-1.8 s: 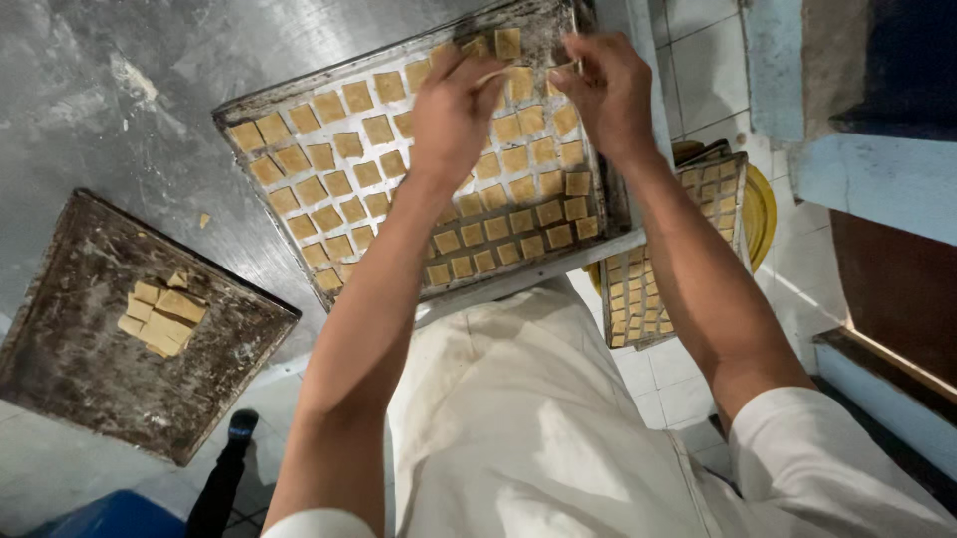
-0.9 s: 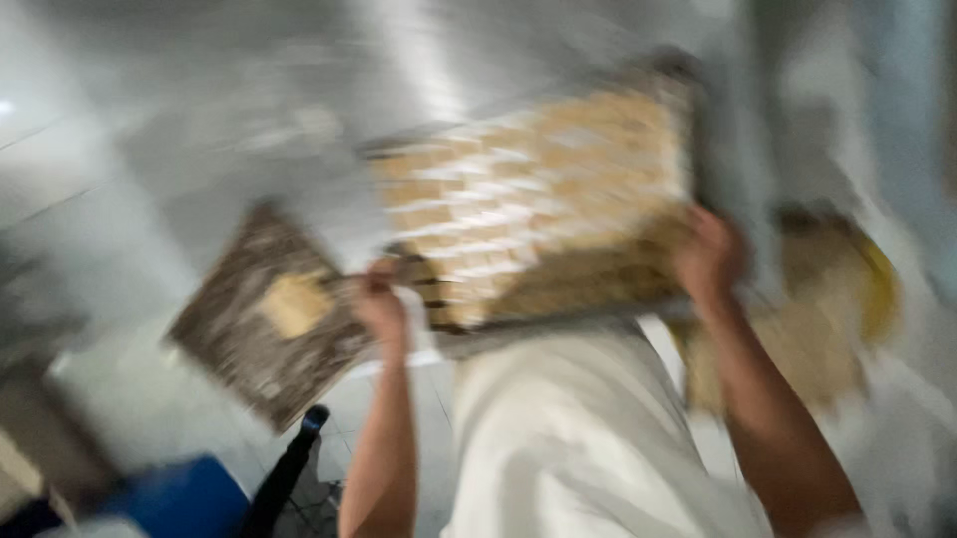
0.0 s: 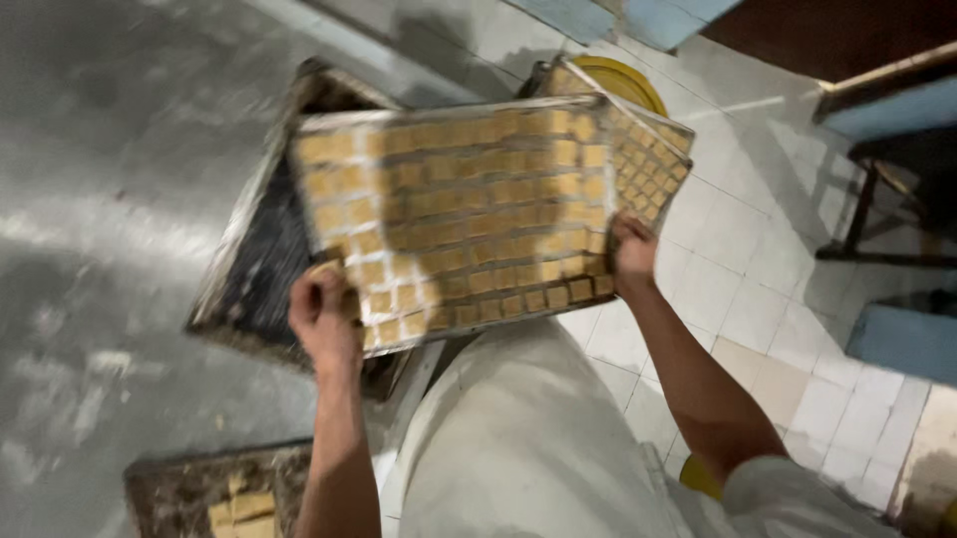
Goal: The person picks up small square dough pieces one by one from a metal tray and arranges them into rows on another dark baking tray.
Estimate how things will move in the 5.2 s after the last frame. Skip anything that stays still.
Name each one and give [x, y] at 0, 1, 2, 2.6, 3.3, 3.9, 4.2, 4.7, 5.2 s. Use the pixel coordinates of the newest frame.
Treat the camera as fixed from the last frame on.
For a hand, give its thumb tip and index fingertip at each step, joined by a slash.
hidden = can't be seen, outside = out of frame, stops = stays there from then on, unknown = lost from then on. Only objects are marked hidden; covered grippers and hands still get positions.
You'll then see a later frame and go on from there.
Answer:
silver baking tray filled with dough squares: [456, 221] [710, 215] [652, 145] stops
square dough piece: hidden hidden hidden hidden hidden hidden hidden [410, 324] [436, 276]
square dough piece: hidden hidden hidden hidden hidden [366, 376] [356, 365] [399, 307] [439, 271]
left hand: [332, 275]/[331, 275] [630, 214]/[613, 199] [430, 349]/[421, 341] [416, 418]/[406, 415] [348, 403]/[335, 385] [330, 426]/[324, 423] [339, 430]/[333, 426] [389, 353]/[385, 348] [422, 304]/[414, 293]
right hand: [616, 222]/[617, 218] [786, 277]/[769, 283] [468, 262]/[459, 253] [516, 271]/[472, 250] [385, 383]/[384, 369] [371, 374]/[372, 368] [365, 360]/[360, 351] [402, 306]/[403, 297] [445, 266]/[441, 258]

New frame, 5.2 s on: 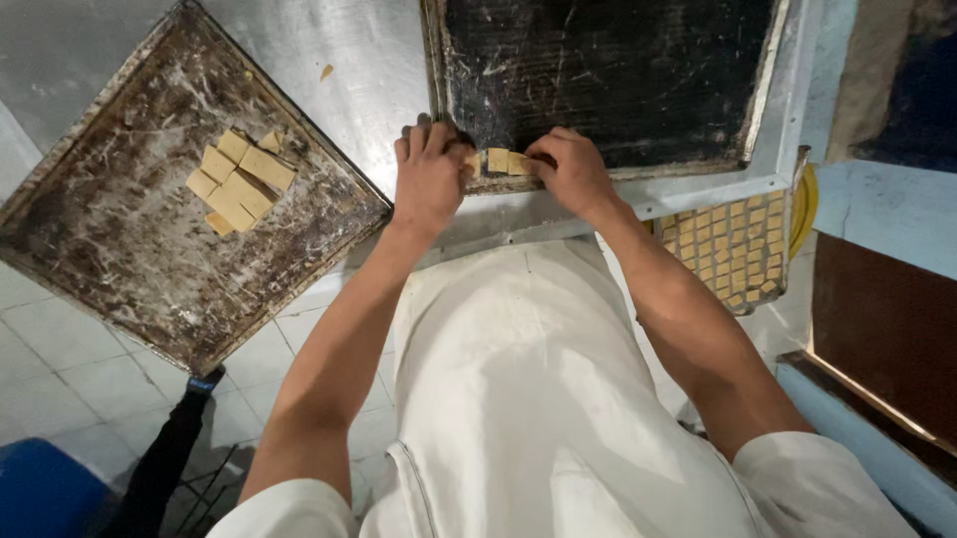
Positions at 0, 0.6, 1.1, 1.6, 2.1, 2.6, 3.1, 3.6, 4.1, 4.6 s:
square dough piece: [498, 160] [503, 171] [469, 171] stops
square dough piece: [473, 161] [440, 176] [412, 189] stops
square dough piece: [517, 163] [523, 172] [507, 168] [489, 164] stops
square dough piece: hidden [545, 169] [526, 168] [506, 166] stops
square dough piece: hidden hidden hidden hidden hidden [463, 114] [452, 127] [428, 133] [403, 140] [403, 140]
square dough piece: hidden hidden hidden [138, 227] [134, 223] [449, 115] [444, 132] [378, 143] [304, 156] [304, 156]
square dough piece: hidden hidden hidden hidden hidden [516, 115] [506, 127] [490, 132] stops
left hand: [466, 172]/[471, 152] [504, 189]/[502, 154] [353, 153]/[335, 136] [234, 174]/[234, 165] [254, 180]/[247, 170] [474, 137]/[471, 113] [470, 143]/[474, 117] [294, 108]/[287, 101] [194, 138]/[196, 136] [149, 131]/[137, 114]
right hand: [526, 165]/[531, 154] [545, 184]/[547, 152] [491, 183]/[493, 156] [280, 192]/[282, 174] [328, 181]/[331, 176] [515, 136]/[512, 124] [506, 143]/[508, 116] [390, 143]/[396, 129] [252, 163]/[260, 155] [244, 164]/[248, 150]

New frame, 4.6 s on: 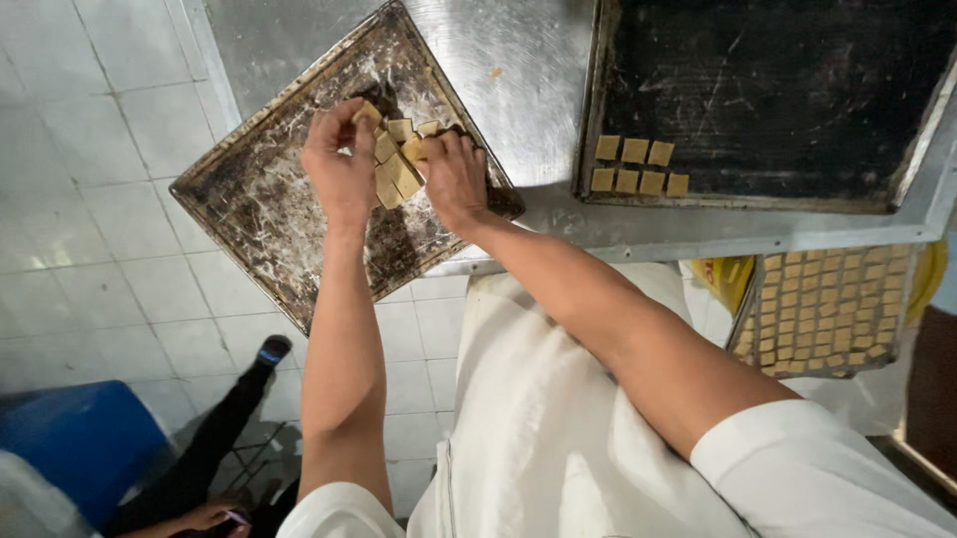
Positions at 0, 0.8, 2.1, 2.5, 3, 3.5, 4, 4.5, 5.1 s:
worn brown metal tray: [347, 172] [347, 172] [347, 172] [361, 173] [416, 175] [445, 146] stops
square dough piece: [414, 148] [738, 149] [716, 152] stops
square dough piece: hidden hidden [739, 144] [766, 161] stops
square dough piece: hidden hidden hidden hidden hidden hidden [575, 79] [663, 97] [659, 115]
square dough piece: hidden hidden hidden hidden hidden hidden [677, 65] [689, 99] [701, 135]
left hand: [370, 122]/[365, 105] [666, 145]/[673, 136] [663, 143]/[676, 101] [256, 204]/[203, 218] [344, 255]/[306, 258] [480, 93]/[478, 90] [565, 82]/[563, 59] [658, 110]/[652, 109] [666, 111]/[663, 94]
right hand: [421, 162]/[427, 150] [732, 153]/[733, 148] [734, 159]/[750, 120] [523, 217]/[512, 201] [547, 149]/[547, 135] [510, 113]/[515, 105] [681, 71]/[689, 74] [669, 111]/[674, 108] [719, 133]/[733, 131]

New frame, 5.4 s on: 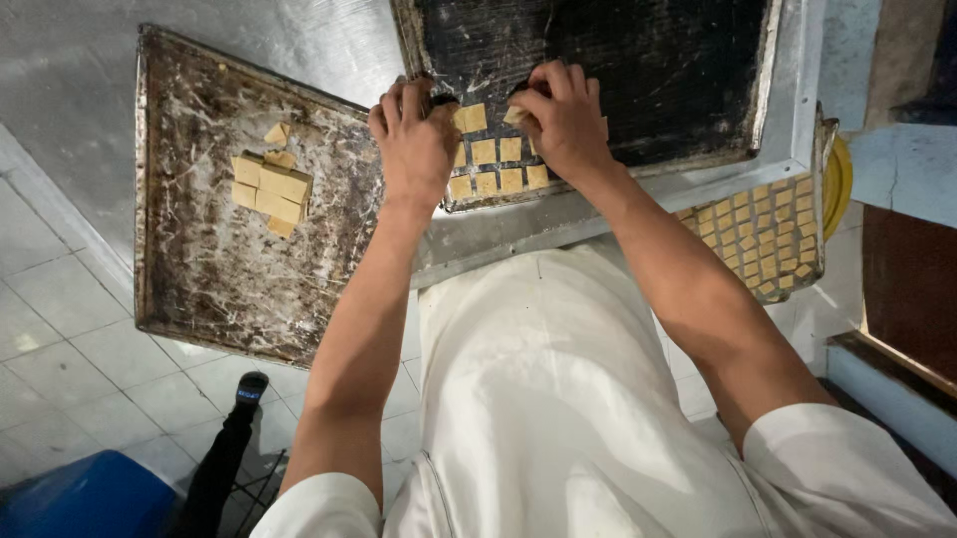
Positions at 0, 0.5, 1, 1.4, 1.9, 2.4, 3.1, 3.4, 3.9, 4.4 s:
square dough piece: [455, 120] hidden hidden hidden hidden hidden hidden [524, 98] stops
square dough piece: [474, 117] [471, 115] [488, 116] [514, 119] stops
square dough piece: [516, 115] [511, 116] [515, 116] [514, 113] [551, 110] stops
square dough piece: hidden [547, 91] hidden hidden hidden [580, 100] stops
square dough piece: hidden hidden hidden hidden hidden hidden [468, 130] [621, 72] [627, 88] [627, 88]
left hand: [450, 131]/[456, 107] [469, 131]/[470, 101] [465, 128]/[465, 108] [469, 127]/[467, 94] [514, 128]/[508, 113] [271, 231]/[255, 217] [417, 178]/[406, 149] [475, 141]/[459, 117] [333, 133]/[321, 137] [578, 94]/[573, 58]
right hand: [514, 118]/[515, 104] [532, 96]/[535, 77] [505, 123]/[506, 99] [514, 124]/[512, 91] [555, 127]/[550, 101] [443, 160]/[434, 140] [469, 139]/[471, 131] [629, 70]/[633, 64] [621, 33]/[630, 29] [612, 81]/[618, 75]

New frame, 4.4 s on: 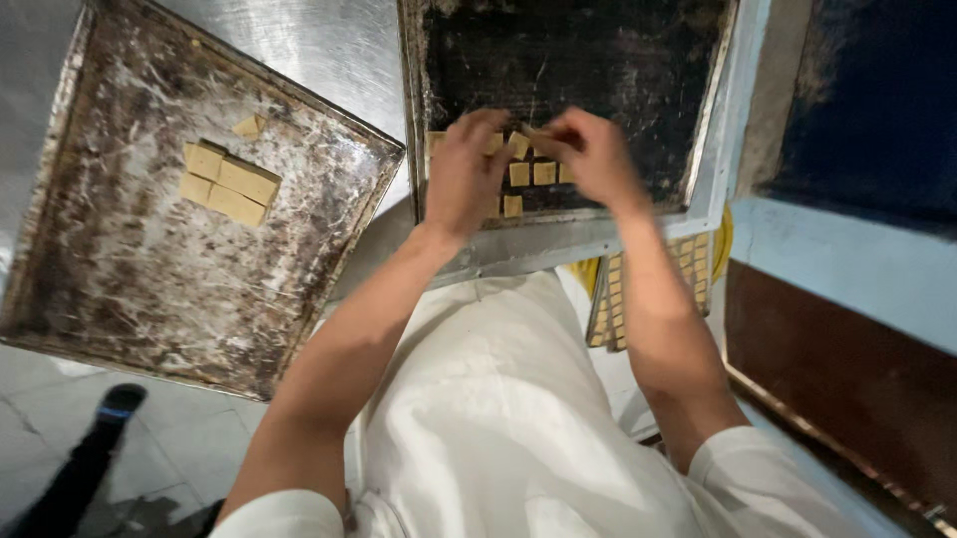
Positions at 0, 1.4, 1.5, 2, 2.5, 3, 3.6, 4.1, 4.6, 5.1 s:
square dough piece: [535, 136] [533, 164] stops
square dough piece: hidden [396, 142] [422, 126] stops
square dough piece: hidden hidden hidden hidden hidden [269, 174] [454, 135] [452, 132] stops
square dough piece: hidden hidden hidden hidden [232, 212] [322, 165] [487, 123] [489, 139] [478, 134] [467, 130]
square dough piece: hidden hidden hidden hidden hidden hidden [504, 128] [500, 139] [479, 137] [479, 137]
left hand: [509, 149]/[507, 117] [363, 162]/[360, 145] [362, 170]/[351, 145] [187, 227]/[186, 190] [198, 229]/[196, 209] [266, 190]/[255, 173] [456, 141]/[458, 108] [462, 144]/[465, 136] [297, 160]/[297, 145] [186, 197]/[186, 187]
right hand: [539, 143]/[544, 139] [395, 139]/[393, 129] [419, 132]/[419, 121] [347, 175]/[352, 162] [246, 223]/[243, 213] [332, 175]/[332, 175] [496, 143]/[497, 114] [492, 148]/[492, 127] [403, 168]/[396, 149] [247, 209]/[243, 188]

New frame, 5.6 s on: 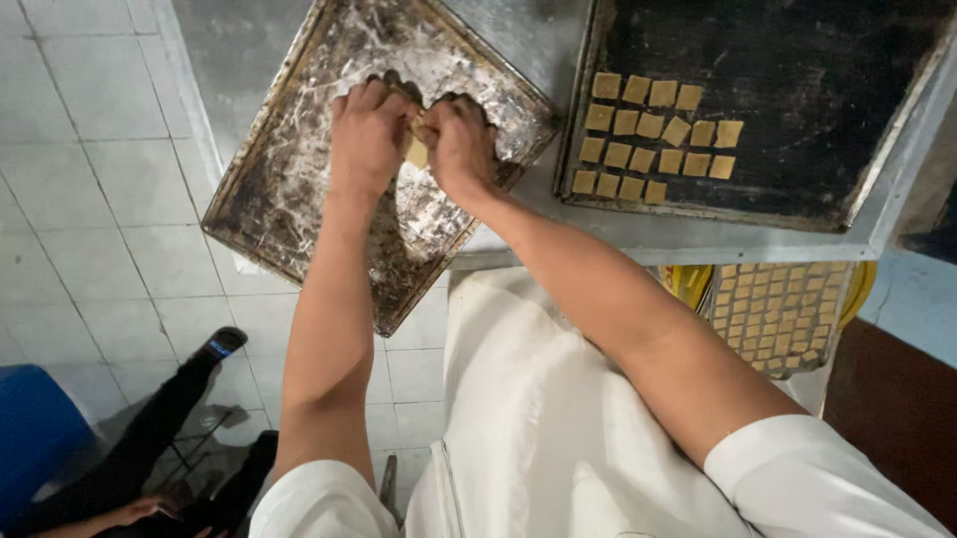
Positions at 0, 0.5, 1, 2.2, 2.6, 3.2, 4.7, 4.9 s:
square dough piece: hidden hidden [619, 69] [620, 46] stops
square dough piece: [423, 129] [612, 51] [651, 68] [649, 48] stops
square dough piece: hidden hidden [700, 64] [673, 54] stops
square dough piece: hidden hidden hidden hidden [385, 57] outside [630, 5] [630, 5]
square dough piece: hidden hidden hidden [416, 116] [416, 109] hidden [659, 8] [659, 8]
left hand: [404, 125]/[408, 113] [552, 62]/[563, 54] [628, 52]/[639, 47] [400, 110]/[404, 95] [378, 60]/[374, 50] outside [399, 132]/[386, 122] [377, 127]/[371, 125]
right hand: [426, 132]/[428, 122] [613, 50]/[630, 49] [667, 63]/[669, 52] [422, 133]/[421, 113] [419, 120]/[424, 110] outside [476, 138]/[461, 139] [426, 157]/[407, 154]

